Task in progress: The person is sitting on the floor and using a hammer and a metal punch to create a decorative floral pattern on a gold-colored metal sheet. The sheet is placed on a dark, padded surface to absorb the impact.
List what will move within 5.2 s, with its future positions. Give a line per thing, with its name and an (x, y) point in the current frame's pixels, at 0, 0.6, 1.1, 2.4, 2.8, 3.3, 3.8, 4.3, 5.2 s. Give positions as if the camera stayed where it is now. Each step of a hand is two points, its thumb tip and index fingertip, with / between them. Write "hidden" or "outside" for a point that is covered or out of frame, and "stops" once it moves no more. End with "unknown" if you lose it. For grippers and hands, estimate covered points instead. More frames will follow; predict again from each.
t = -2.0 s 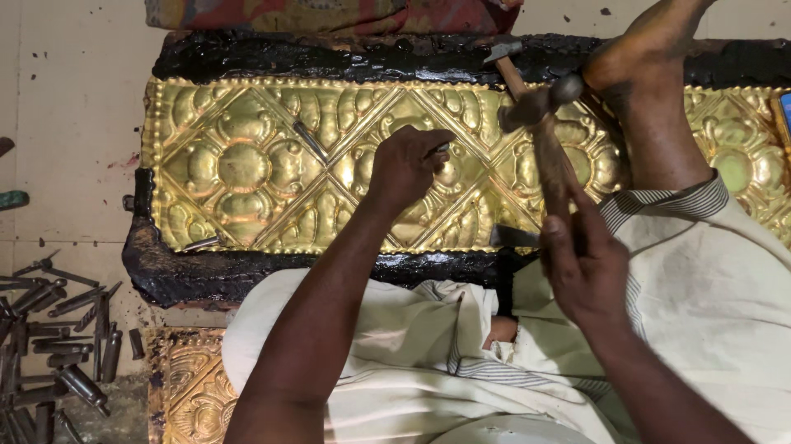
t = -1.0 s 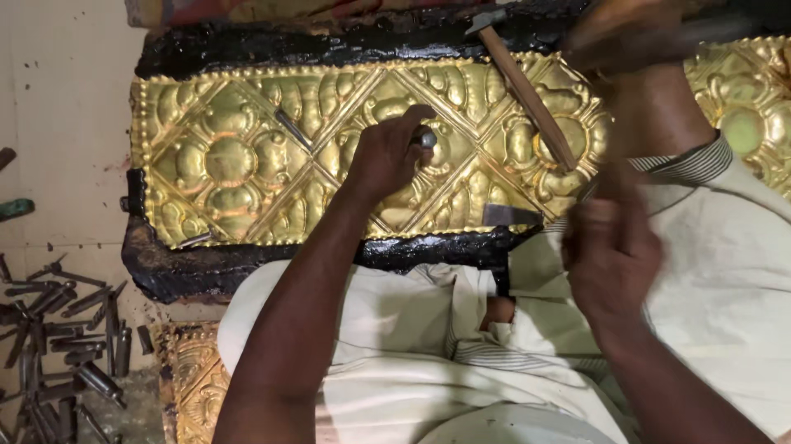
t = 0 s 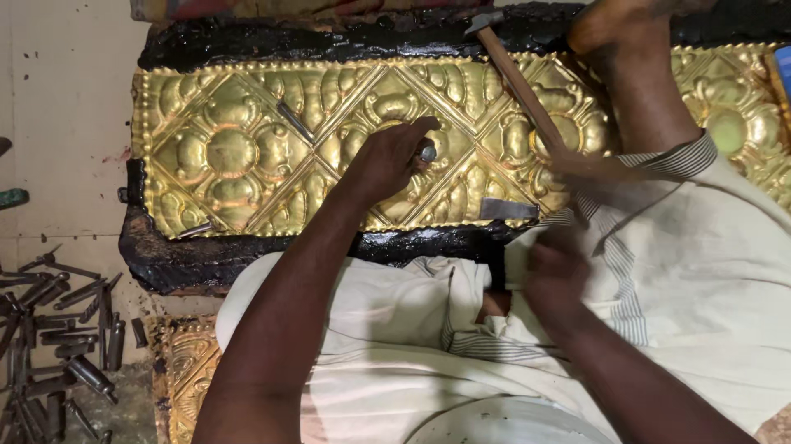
ball-peen hammer with wooden handle: (586, 207) (539, 172) (475, 199) (602, 134) (622, 158) (502, 174) (561, 175) (493, 190) (495, 154)
short steel punch: (424, 153) (419, 160) (418, 167) (424, 124) (424, 132) (425, 146) (427, 148) (429, 161) (422, 126)
left hand: (427, 160)/(436, 123) (418, 166)/(432, 132) (407, 169)/(434, 136) (424, 132)/(430, 94) (427, 139)/(432, 107) (430, 151)/(437, 113) (423, 153)/(440, 121) (419, 157)/(444, 127) (424, 132)/(428, 88)
right hand: (520, 224)/(531, 190) (530, 228)/(537, 202) (510, 239)/(515, 207) (535, 193)/(544, 158) (585, 195)/(596, 165) (514, 212)/(516, 184) (525, 220)/(537, 190) (502, 228)/(509, 203) (513, 189)/(517, 161)

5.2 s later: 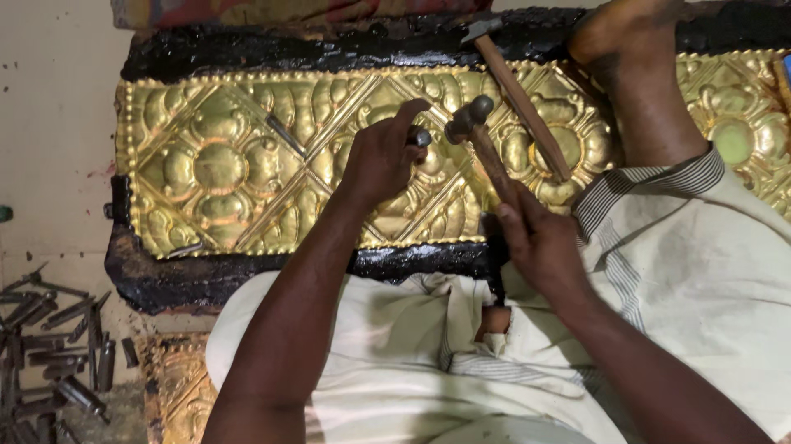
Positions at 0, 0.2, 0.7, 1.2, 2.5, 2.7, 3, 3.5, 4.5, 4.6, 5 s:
ball-peen hammer with wooden handle: (494, 170) (644, 136) (498, 180) (639, 140) (454, 116) outside (383, 122) (372, 119) (320, 124) (365, 161) (381, 145)
short steel punch: (419, 138) (420, 134) (429, 161) (295, 167) (355, 127) (356, 124) (354, 130) (356, 128) (345, 149) (351, 150) (358, 149)
left hand: (421, 144)/(426, 100) (424, 145)/(427, 103) (424, 160)/(439, 117) (296, 150)/(281, 135) (369, 133)/(364, 103) (369, 131)/(357, 94) (364, 131)/(343, 90) (364, 132)/(347, 97) (355, 150)/(322, 120) (358, 149)/(326, 122) (368, 154)/(332, 125)
right hand: (513, 207)/(516, 178) (567, 196)/(575, 165) (511, 223)/(514, 201) (573, 140)/(571, 144) (480, 167)/(484, 110) (504, 55)/(507, 18) (423, 152)/(402, 114) (414, 153)/(378, 111) (417, 191)/(367, 131) (429, 200)/(378, 160) (429, 205)/(373, 175)

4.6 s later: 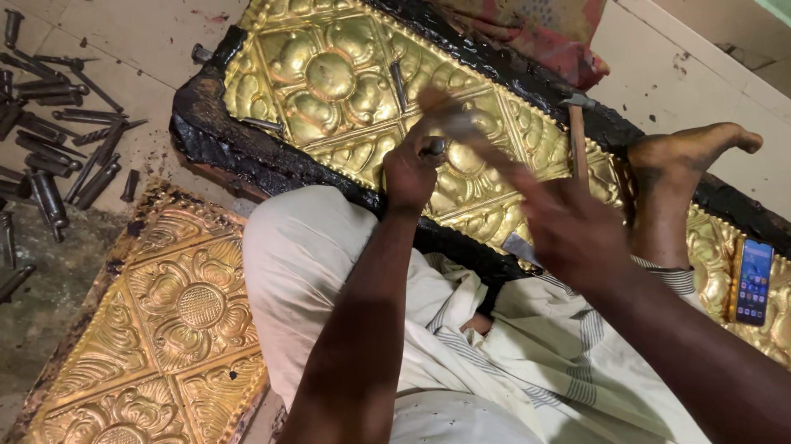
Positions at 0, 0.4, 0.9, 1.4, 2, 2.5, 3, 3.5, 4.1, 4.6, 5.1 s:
ball-peen hammer with wooden handle: (497, 160) (560, 154) (602, 114) (616, 110) (494, 176) (523, 166) (491, 199) (522, 179) (558, 195) (521, 194) (490, 225)
short steel punch: (434, 148) (436, 151) (434, 147) (438, 149) (431, 154) (436, 166) (433, 172) (441, 171) (434, 162) (444, 169) (441, 183)
left hand: (440, 151)/(431, 115) (439, 159)/(429, 120) (438, 153)/(429, 111) (435, 160)/(434, 114) (437, 160)/(425, 117) (433, 161)/(426, 120) (443, 160)/(430, 126) (438, 172)/(435, 122) (431, 165)/(426, 116) (442, 172)/(441, 123) (438, 177)/(445, 137)
right hand: (524, 216)/(514, 165) (548, 216)/(556, 169) (585, 200)/(600, 154) (576, 194)/(586, 154) (529, 224)/(506, 182) (535, 212)/(533, 171) (524, 225)/(520, 203) (530, 230)/(533, 198) (570, 238)/(592, 210) (524, 238)/(532, 202) (513, 261)/(521, 232)

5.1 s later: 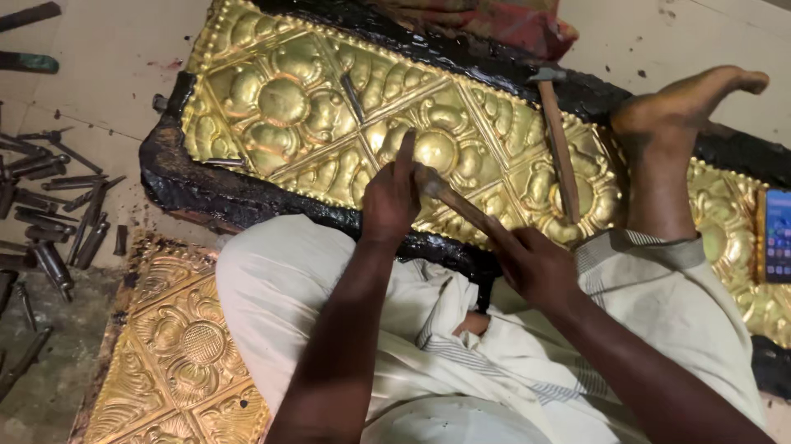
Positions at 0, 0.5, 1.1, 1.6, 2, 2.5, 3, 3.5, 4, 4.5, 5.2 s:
ball-peen hammer with wooden handle: (473, 216) (530, 255) (521, 261) (498, 237) (530, 241) (465, 231) (487, 221) (484, 260) (472, 229) (497, 241) (495, 238)
left hand: (416, 174)/(413, 134) (422, 180)/(437, 163) (425, 169)/(429, 161) (421, 173)/(426, 171) (414, 167)/(433, 147) (413, 175)/(432, 147) (411, 174)/(430, 144) (417, 182)/(438, 147) (416, 185)/(433, 151) (420, 180)/(426, 146) (421, 178)/(426, 144)
right hand: (504, 248)/(503, 218) (524, 289)/(538, 256) (516, 297)/(524, 263) (495, 267)/(516, 228) (498, 264)/(520, 234) (474, 263)/(478, 222) (486, 259)/(496, 223) (488, 277)/(507, 251) (480, 267)/(495, 235) (490, 265)/(511, 239) (486, 261)/(509, 234)

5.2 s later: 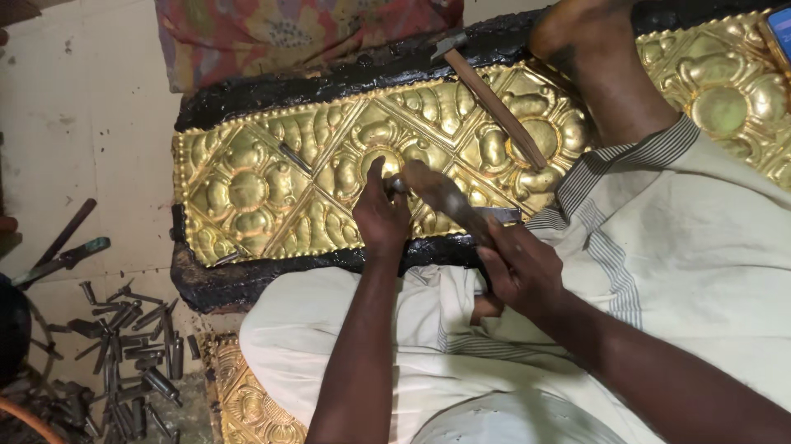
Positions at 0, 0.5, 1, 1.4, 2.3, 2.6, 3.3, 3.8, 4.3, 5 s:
ball-peen hammer with wooden handle: (470, 220) (452, 212) (458, 208) (522, 171) (544, 153) (544, 141) (539, 167) (479, 209) (487, 216) (510, 188)
short steel punch: (395, 185) (396, 183) (398, 178) (345, 152) (397, 150) (401, 156) (416, 165) (419, 178) (419, 182) (414, 151)
left hand: (397, 189)/(380, 160) (400, 178)/(378, 152) (395, 179)/(374, 150) (341, 150)/(331, 132) (400, 157)/(397, 126) (405, 165)/(403, 127) (420, 172)/(423, 137) (420, 179)/(431, 142) (417, 181)/(436, 148) (418, 156)/(407, 111)
right hand: (475, 244)/(478, 210) (469, 241)/(469, 205) (468, 232)/(472, 199) (505, 196)/(521, 177) (509, 200)/(521, 155) (520, 201)/(525, 172) (517, 224)/(531, 185) (501, 239)/(511, 200) (504, 245)/(511, 217) (517, 227)/(530, 192)

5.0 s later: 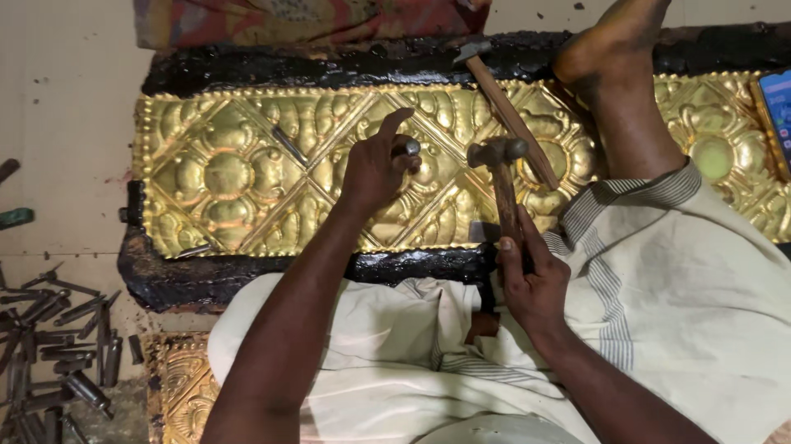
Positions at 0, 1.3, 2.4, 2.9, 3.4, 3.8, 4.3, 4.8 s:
ball-peen hammer with wooden handle: (506, 200) (474, 243) (520, 204) (519, 227) (497, 227) (509, 216) (459, 147) (467, 86)
short steel punch: (409, 149) (304, 136) (306, 114) stops
thick round-topped steel punch: hidden hidden hidden outside (253, 114) (385, 128) (385, 133) (382, 139)
left hand: (413, 155)/(408, 107) (307, 144)/(307, 127) (19, 257)/outside outside (286, 115)/(275, 108) (396, 144)/(390, 125) (396, 151)/(392, 126) (389, 154)/(381, 122)
right hand: (509, 240)/(525, 206) (477, 272)/(484, 234) (521, 256)/(524, 221) (515, 275)/(527, 242) (503, 236)/(493, 240) (499, 235)/(498, 240) (467, 185)/(479, 162) (488, 162)/(498, 143)

